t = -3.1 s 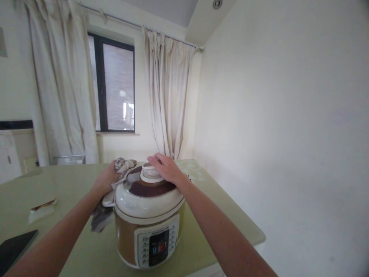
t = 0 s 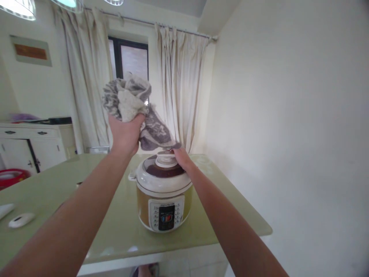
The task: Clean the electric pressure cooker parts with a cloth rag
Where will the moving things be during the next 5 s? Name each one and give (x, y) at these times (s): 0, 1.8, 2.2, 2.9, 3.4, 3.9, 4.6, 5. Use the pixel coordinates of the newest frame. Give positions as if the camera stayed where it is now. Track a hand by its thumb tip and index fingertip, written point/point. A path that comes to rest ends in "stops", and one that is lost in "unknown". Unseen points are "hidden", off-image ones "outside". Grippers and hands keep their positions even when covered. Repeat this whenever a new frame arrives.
gray and cream patterned cloth rag: (134, 108) (129, 184) (145, 197) (156, 180) (176, 193) (177, 213) (175, 209) (135, 207)
left hand: (147, 117)/(133, 102) (135, 179)/(137, 176) (173, 212)/(172, 198) (155, 188)/(153, 175) (175, 206)/(176, 196) (164, 220)/(171, 212) (169, 216)/(172, 204) (139, 210)/(136, 202)
right hand: (170, 141)/(165, 150) (157, 153)/(162, 154) (157, 153)/(162, 154) (167, 155)/(161, 153) (167, 156)/(161, 153) (169, 153)/(161, 153) (168, 149)/(161, 153) (166, 148)/(160, 153)

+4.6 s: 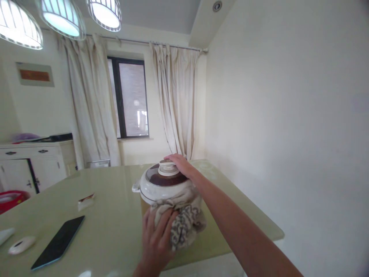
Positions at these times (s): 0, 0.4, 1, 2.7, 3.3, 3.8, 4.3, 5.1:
gray and cream patterned cloth rag: (182, 218) (139, 220) (146, 217) (128, 205) (165, 231) (165, 257) (185, 220) (153, 187)
white and gold electric pressure cooker: (167, 199) (167, 199) (171, 200) (169, 213) (166, 210) (167, 211) (166, 210) (168, 206)
left hand: (175, 226)/(177, 214) (144, 223)/(140, 215) (160, 222)/(153, 215) (132, 198)/(128, 195) (169, 246)/(165, 240) (157, 270)/(167, 258) (186, 240)/(188, 222) (157, 186)/(153, 180)
right hand: (170, 156)/(162, 161) (167, 156)/(162, 161) (166, 156)/(162, 163) (153, 169)/(160, 165) (153, 169)/(157, 167) (154, 171)/(158, 165) (155, 168)/(157, 166) (175, 146)/(170, 153)

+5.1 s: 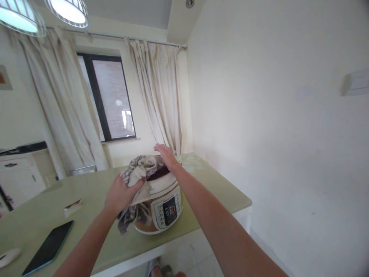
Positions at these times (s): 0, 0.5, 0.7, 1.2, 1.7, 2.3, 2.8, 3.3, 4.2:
gray and cream patterned cloth rag: (138, 181) (147, 181) (168, 169) (130, 187) (116, 206) (164, 168) (164, 185) (176, 169) (181, 201)
white and gold electric pressure cooker: (157, 196) (157, 196) (157, 196) (157, 196) (157, 196) (155, 200) (154, 198) (156, 193) (152, 190)
left hand: (142, 179)/(139, 175) (146, 166)/(150, 153) (127, 161)/(130, 162) (110, 177)/(130, 179) (87, 165)/(97, 168) (158, 164)/(161, 159) (158, 161)/(157, 157) (162, 159)/(158, 153) (159, 157)/(156, 153)
right hand: (156, 142)/(153, 149) (146, 185)/(154, 155) (173, 164)/(170, 150) (120, 192)/(123, 180) (111, 217)/(104, 207) (167, 159)/(170, 159) (170, 192)/(167, 175) (178, 161)/(176, 156) (177, 205)/(185, 193)

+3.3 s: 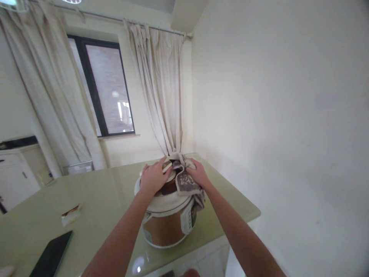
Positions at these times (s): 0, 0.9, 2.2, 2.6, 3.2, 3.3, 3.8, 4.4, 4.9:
gray and cream patterned cloth rag: (186, 178) (191, 212) (184, 189) (156, 185) (158, 187) (154, 187) (141, 215) (140, 197) (145, 199)
white and gold electric pressure cooker: (165, 206) (161, 204) (154, 198) stops
left hand: (171, 168)/(166, 160) (166, 166)/(162, 159) (157, 166)/(148, 169) unknown
right hand: (187, 169)/(184, 163) (186, 217)/(194, 204) (183, 176)/(178, 168) (152, 188)/(153, 179) (158, 190)/(156, 179) (150, 190)/(152, 180) (134, 241)/(136, 239) (137, 231)/(132, 210) (143, 224)/(143, 203)

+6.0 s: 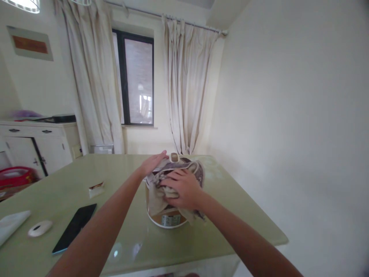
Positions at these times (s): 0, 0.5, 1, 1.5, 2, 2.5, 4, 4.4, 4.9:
gray and cream patterned cloth rag: (170, 189) (197, 201) (155, 209) (195, 190) (183, 185) (184, 187) (180, 192) (191, 191) (187, 152)
left hand: (167, 152)/(169, 159) (167, 152)/(169, 159) (167, 153)/(169, 158) (167, 154)/(169, 158) (167, 152)/(169, 159) (167, 159)/(169, 159) stops
right hand: (166, 197)/(163, 184) (189, 199)/(194, 184) (146, 221)/(139, 205) (184, 192)/(183, 178) (178, 189)/(173, 175) (186, 185)/(180, 174) (177, 195)/(173, 187) (190, 170)/(191, 172) (192, 142)/(195, 134)

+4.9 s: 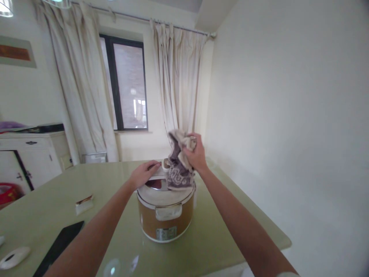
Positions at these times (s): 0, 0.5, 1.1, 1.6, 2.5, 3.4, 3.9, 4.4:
gray and cream patterned cloth rag: (180, 158) (177, 179) (188, 198) (191, 209) (191, 217) (185, 184) (175, 197) (161, 198)
right hand: (185, 147)/(188, 137) (178, 184)/(179, 169) (186, 212)/(186, 195) (186, 218)/(194, 202) (194, 208)/(201, 193) (189, 179)/(186, 173) (172, 196)/(169, 180) (155, 213)/(151, 191)

